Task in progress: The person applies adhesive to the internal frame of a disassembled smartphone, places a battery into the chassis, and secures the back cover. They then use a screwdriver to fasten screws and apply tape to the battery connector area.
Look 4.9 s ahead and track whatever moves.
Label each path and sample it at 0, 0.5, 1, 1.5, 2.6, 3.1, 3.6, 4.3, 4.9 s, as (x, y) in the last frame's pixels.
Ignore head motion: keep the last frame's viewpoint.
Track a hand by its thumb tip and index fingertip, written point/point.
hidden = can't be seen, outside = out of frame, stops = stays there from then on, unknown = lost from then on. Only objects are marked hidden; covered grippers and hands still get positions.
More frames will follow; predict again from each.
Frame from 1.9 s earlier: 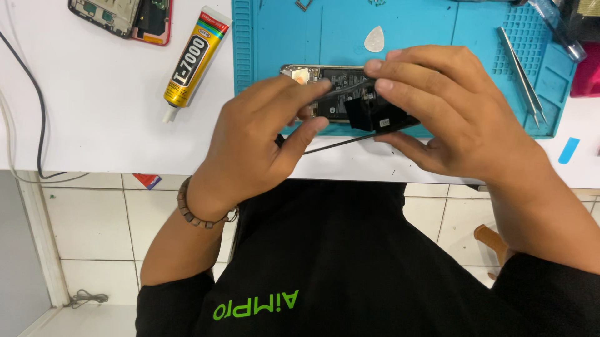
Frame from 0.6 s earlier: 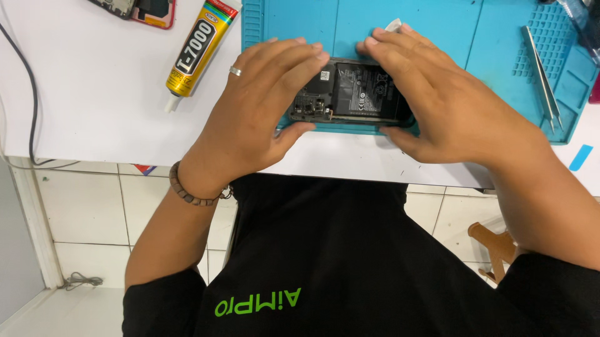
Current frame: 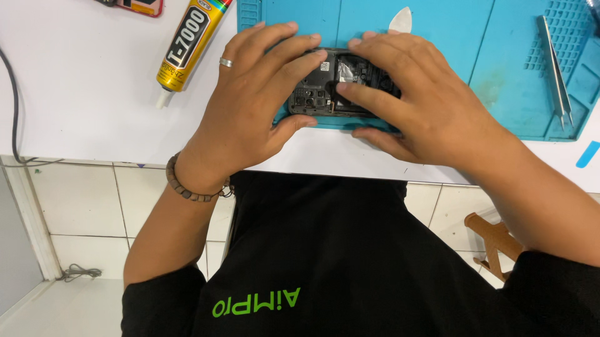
smartphone with exposed battery: (345, 82) (340, 81) (335, 81) (336, 80) (353, 82) (355, 82) (359, 79) (359, 71) (370, 60)
left hand: (325, 117)/(323, 57) (321, 116)/(319, 53) (320, 117)/(315, 51) (320, 116)/(316, 51) (318, 116)/(316, 59) (305, 111)/(304, 78) (309, 101)/(306, 77) (296, 79)/(305, 63) (299, 59)/(308, 40)
right hand: (351, 132)/(345, 84) (344, 108)/(332, 99) (342, 106)/(329, 97) (352, 112)/(342, 90) (382, 126)/(398, 62) (395, 125)/(413, 81) (409, 117)/(415, 84) (418, 96)/(420, 69) (453, 82)/(432, 67)

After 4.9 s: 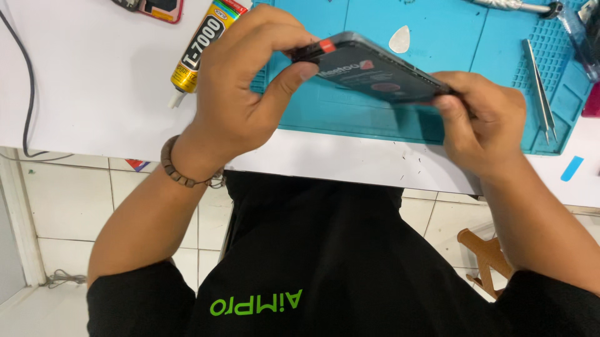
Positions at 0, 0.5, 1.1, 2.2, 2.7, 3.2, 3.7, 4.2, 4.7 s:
smartphone with exposed battery: (370, 70) (380, 78) (384, 100) (381, 111) (378, 121) (381, 121) (379, 125) (390, 123) (413, 128)
left hand: (309, 64)/(316, 49) (327, 77)/(332, 62) (351, 88)/(359, 81) (361, 114)/(361, 106) (365, 124)/(363, 119) (361, 124)/(358, 116) (360, 127)/(355, 120) (347, 126)/(341, 119) (419, 148)/(423, 110)
right hand: (444, 95)/(426, 80) (435, 110)/(413, 91) (438, 116)/(423, 99) (437, 119)/(424, 96) (392, 119)/(393, 118) (405, 124)/(407, 117) (405, 127)/(406, 120) (423, 152)/(462, 91) (423, 133)/(428, 111)

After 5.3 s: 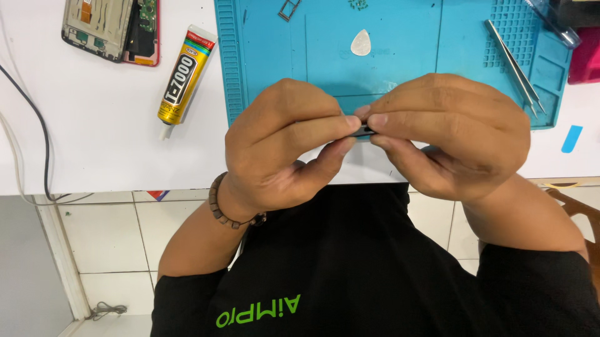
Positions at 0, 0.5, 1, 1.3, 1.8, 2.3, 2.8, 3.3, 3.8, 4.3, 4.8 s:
smartphone with exposed battery: (364, 130) (391, 127) (346, 129) (326, 128) (330, 124) (343, 121) (356, 117) (378, 114) (390, 110) (393, 114) (349, 114)
left hand: (349, 134)/(351, 124) (377, 133)/(385, 120) (333, 144)/(327, 113) (318, 131)/(318, 123) (324, 142)/(321, 117) (331, 131)/(331, 115) (342, 124)/(344, 115) (363, 116)/(361, 111) (370, 108)/(371, 112) (358, 123)/(361, 116) (317, 138)/(304, 102)
right hand: (374, 132)/(375, 120) (395, 127)/(399, 116) (371, 115)/(365, 109) (330, 131)/(330, 112) (338, 120)/(345, 114) (352, 115)/(356, 110) (366, 116)/(369, 107) (388, 114)/(390, 112) (406, 105)/(409, 111) (419, 114)/(423, 100) (374, 124)/(371, 114)

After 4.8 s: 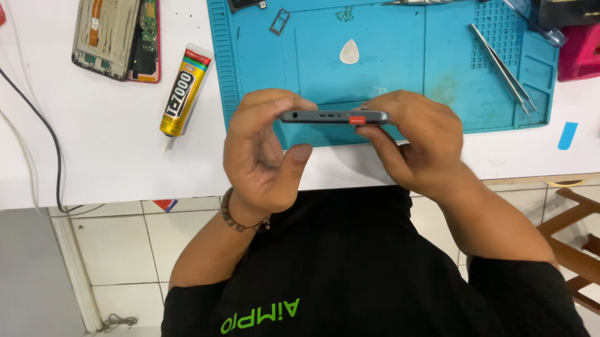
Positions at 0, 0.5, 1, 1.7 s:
smartphone with exposed battery: (336, 117) (336, 122) (340, 106) (340, 102)
left hand: (304, 141)/(290, 107) (283, 121)/(287, 111) (317, 144)/(293, 69) (317, 133)/(295, 61)
right hand: (363, 126)/(360, 117) (389, 114)/(372, 107) (363, 115)/(357, 114) (346, 139)/(346, 110)

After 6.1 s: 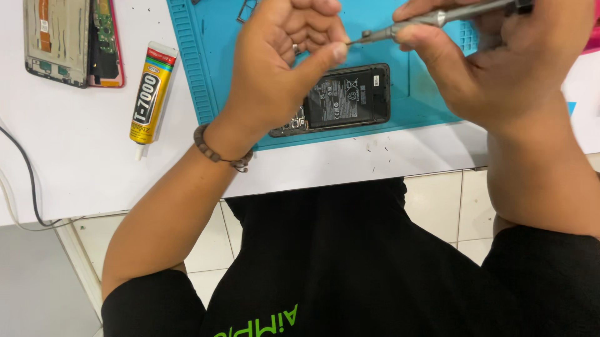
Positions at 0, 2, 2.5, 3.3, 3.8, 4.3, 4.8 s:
silver precision screwdriver: (441, 17) (408, 47) (403, 52) (412, 50) (468, 17) (450, 36) (445, 51)
right hand: (396, 28)/(418, 17) (394, 53)/(403, 30) (376, 62)/(400, 33) (387, 54)/(406, 31) (445, 11)/outside (424, 38)/(497, 33) (414, 58)/(453, 39)

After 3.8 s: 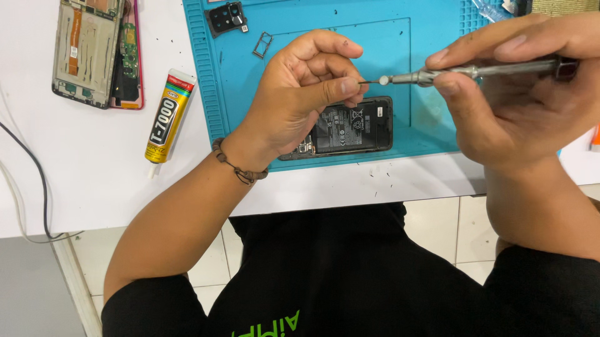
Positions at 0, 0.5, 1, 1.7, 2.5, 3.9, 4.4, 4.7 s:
smartphone with exposed battery: (337, 127) (337, 127) (334, 127) (345, 128) (333, 128) (333, 128) (333, 128) (324, 130)
silver precision screwdriver: (464, 73) (448, 88) (444, 93) (431, 103) (427, 102) (459, 82) (413, 93) (417, 109)
left hand: (355, 82)/(356, 53) (353, 78)/(349, 54) (384, 128)/(403, 87) (372, 113)/(393, 78) (322, 41)/(319, 36) unknown
right hand: (443, 63)/(513, 48) (425, 83)/(489, 87) (415, 95)/(450, 82) (391, 116)/(433, 95) (411, 102)/(416, 83) (442, 81)/(471, 88) (392, 109)/(406, 82) (314, 165)/(319, 110)

